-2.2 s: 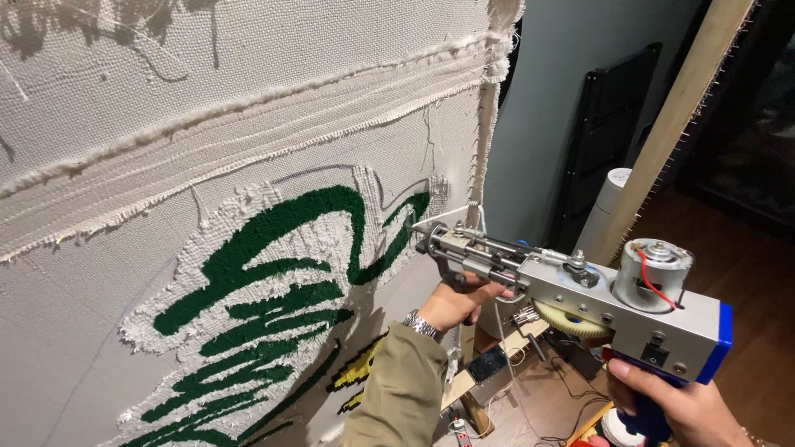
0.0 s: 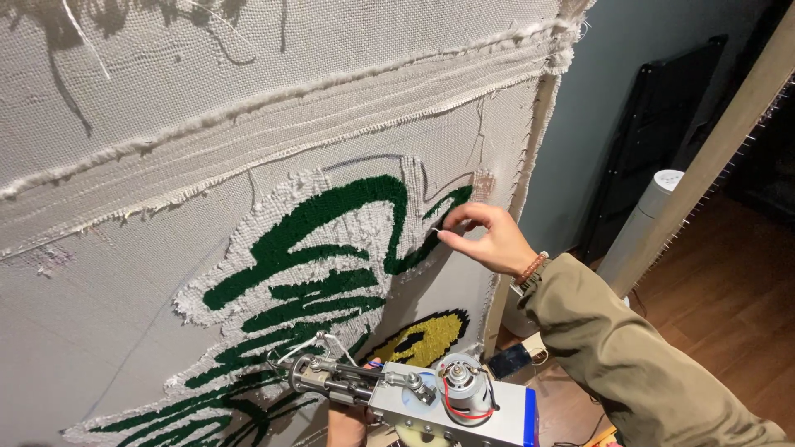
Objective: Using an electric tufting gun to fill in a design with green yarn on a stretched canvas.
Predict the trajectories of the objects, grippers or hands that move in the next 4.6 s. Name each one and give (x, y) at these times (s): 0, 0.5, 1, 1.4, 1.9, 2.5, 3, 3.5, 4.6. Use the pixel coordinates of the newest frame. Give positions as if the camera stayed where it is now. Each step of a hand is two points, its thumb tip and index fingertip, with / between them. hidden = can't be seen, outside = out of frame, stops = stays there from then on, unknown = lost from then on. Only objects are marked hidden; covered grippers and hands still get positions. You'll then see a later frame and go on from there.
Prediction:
silver and blue electric tufting gun: hidden hidden (427, 403) (481, 373) (543, 321) (457, 333) (477, 358) (469, 387) (566, 324)
strand of white yarn: hidden hidden (318, 343) (360, 304) (499, 396) outside (691, 265) (662, 262) (458, 264)
right hand: (441, 233)/(442, 225) (445, 203)/(447, 198) (432, 267)/(435, 276) (453, 301)/(442, 296) (514, 399)/(498, 384) outside (752, 191)/(738, 179) (645, 188)/(625, 180) (631, 400)/(621, 403)

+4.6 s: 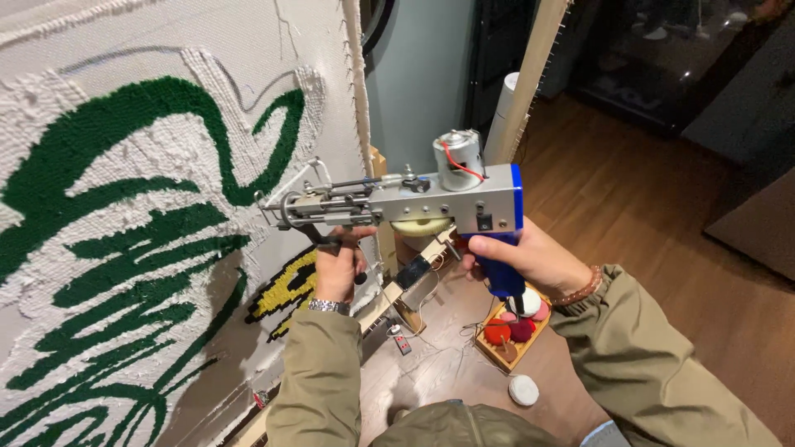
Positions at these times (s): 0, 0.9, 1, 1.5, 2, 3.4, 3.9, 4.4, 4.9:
silver and blue electric tufting gun: (420, 202) (447, 174) (444, 172) (433, 164) (410, 160) (457, 172) (438, 163) (414, 162) (407, 172)
strand of white yarn: (311, 168) (393, 225) (389, 223) (376, 218) (362, 210) (389, 219) (381, 220) (370, 215) (367, 219)
left hand: (349, 229)/(358, 239) (366, 174)/(364, 167) (363, 171)/(361, 165) (355, 164)/(354, 158) (344, 155)/(345, 163) (385, 174)/(383, 170) (373, 172)/(364, 165) (357, 165)/(346, 169) (353, 166)/(338, 174)
right hand: (466, 243)/(462, 249) (457, 221)/(465, 219) (455, 218)/(462, 203) (444, 211)/(453, 185) (408, 205)/(418, 192) (462, 219)/(471, 226) (444, 211)/(453, 214) (414, 207)/(422, 201) (406, 214)/(412, 198)

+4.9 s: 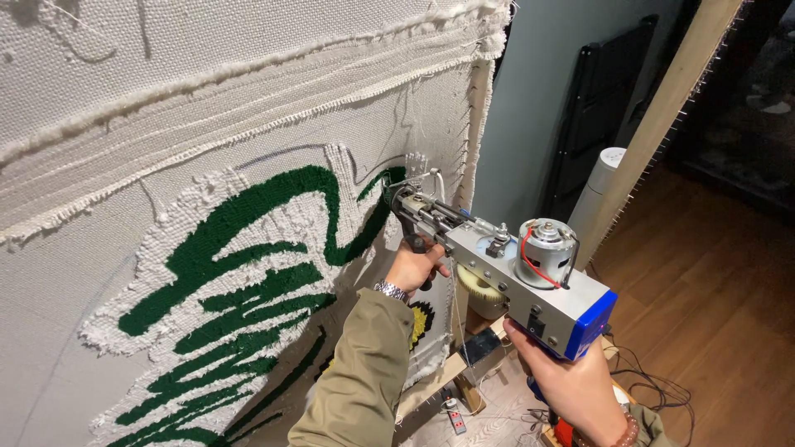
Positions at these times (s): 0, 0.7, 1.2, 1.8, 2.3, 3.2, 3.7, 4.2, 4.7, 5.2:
silver and blue electric tufting gun: (507, 268) (520, 269) (571, 284) (558, 278) (543, 264) (524, 260) (516, 259) (538, 264) (578, 279) (552, 269)
strand of white yarn: (457, 310) (471, 308) (487, 309) (480, 314) (475, 308) (469, 300) (466, 301) (486, 301) (496, 311) (480, 311)
left hand: (444, 246)/(428, 253) (449, 246)/(438, 242) (482, 255)/(468, 255) (482, 267)/(481, 270) (475, 264)/(465, 263) (456, 248)/(436, 244) (451, 240)/(450, 230) (469, 247)/(444, 248) (489, 255)/(477, 256) (479, 258)/(463, 263)
right hand: (511, 327)/(516, 306) (519, 332)/(522, 318) (572, 344)/(589, 367) (566, 340)/(579, 352) (552, 328)/(568, 347) (530, 317)/(532, 325) (520, 316)/(522, 294) (551, 327)/(559, 299) (586, 339)/(599, 353) (563, 330)/(579, 351)

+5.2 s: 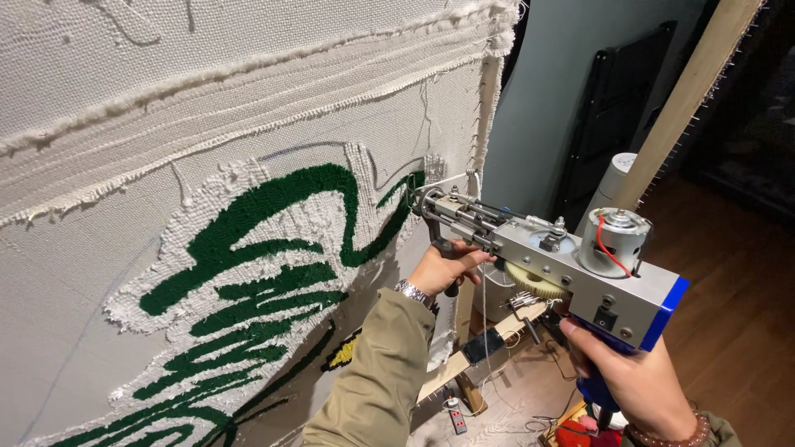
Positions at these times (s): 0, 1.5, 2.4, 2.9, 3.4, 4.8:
silver and blue electric tufting gun: (556, 264) (525, 251) (581, 262) (604, 272) (555, 279) (497, 272)
strand of white yarn: (484, 304) (471, 299) (497, 305) (517, 310) (486, 316) (466, 319)
left hand: (485, 253)/(470, 258) (461, 239)/(446, 239) (498, 247)/(476, 248) (507, 256)/(481, 258) (469, 266)/(447, 270) (437, 251)/(432, 261)
right hand: (565, 323)/(581, 343) (530, 307)/(538, 282) (592, 324)/(605, 343) (615, 343)/(627, 353) (571, 350)/(583, 368) (513, 342)/(529, 303)

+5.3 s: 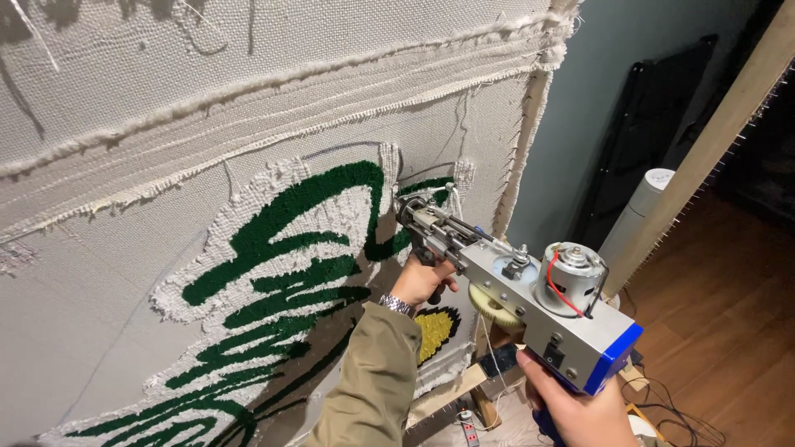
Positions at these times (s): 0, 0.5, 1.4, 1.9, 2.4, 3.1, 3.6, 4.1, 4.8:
silver and blue electric tufting gun: (522, 292) (513, 290) (520, 284) (527, 275) (530, 263) (543, 253) (551, 244) (575, 255) (632, 313)
strand of white yarn: (491, 341) (501, 342) (501, 336) (518, 333) (506, 328) (496, 322) (499, 306) (517, 299) (532, 325)
left hand: (455, 263)/(448, 271) (446, 261)/(447, 275) (450, 251)/(454, 266) (464, 241)/(457, 233) (461, 231)/(457, 252) (472, 221)/(471, 213) (473, 207)/(475, 201) (480, 228)/(458, 225) (520, 284)/(510, 288)
right hand: (523, 358)/(532, 357) (514, 356)/(533, 327) (521, 350)/(555, 321) (522, 339)/(570, 318) (524, 330)/(571, 317) (533, 324)/(572, 304) (533, 313)/(564, 298) (569, 326)/(602, 317) (651, 428)/(649, 386)

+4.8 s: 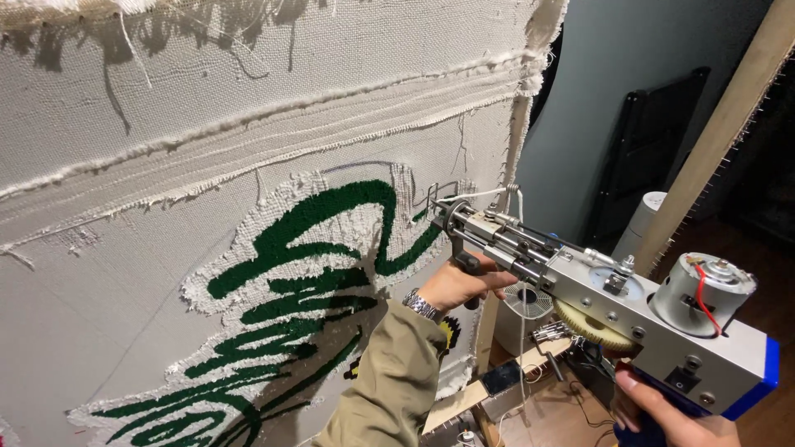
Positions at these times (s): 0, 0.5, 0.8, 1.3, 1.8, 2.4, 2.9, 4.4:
silver and blue electric tufting gun: (614, 310) (610, 313) (606, 313) (593, 322) (580, 319) (572, 298) (553, 285) (525, 272)
strand of white yarn: (523, 323) (537, 327) (527, 329) (520, 341) (507, 342) (507, 330) (496, 322) (475, 309)
left hand: (511, 283)/(503, 287) (410, 223)/(418, 224) (413, 231)/(416, 231) (466, 305)/(466, 277) (499, 301)/(479, 298) (495, 287)/(472, 281) (485, 279)/(462, 277) (460, 255)/(446, 274)
right hand: (636, 422)/(632, 381) (618, 376)/(632, 378) (621, 380)/(626, 375) (609, 395)/(627, 389) (598, 390)/(613, 387) (583, 366)/(595, 364) (561, 348)/(572, 354) (516, 331)/(525, 336)

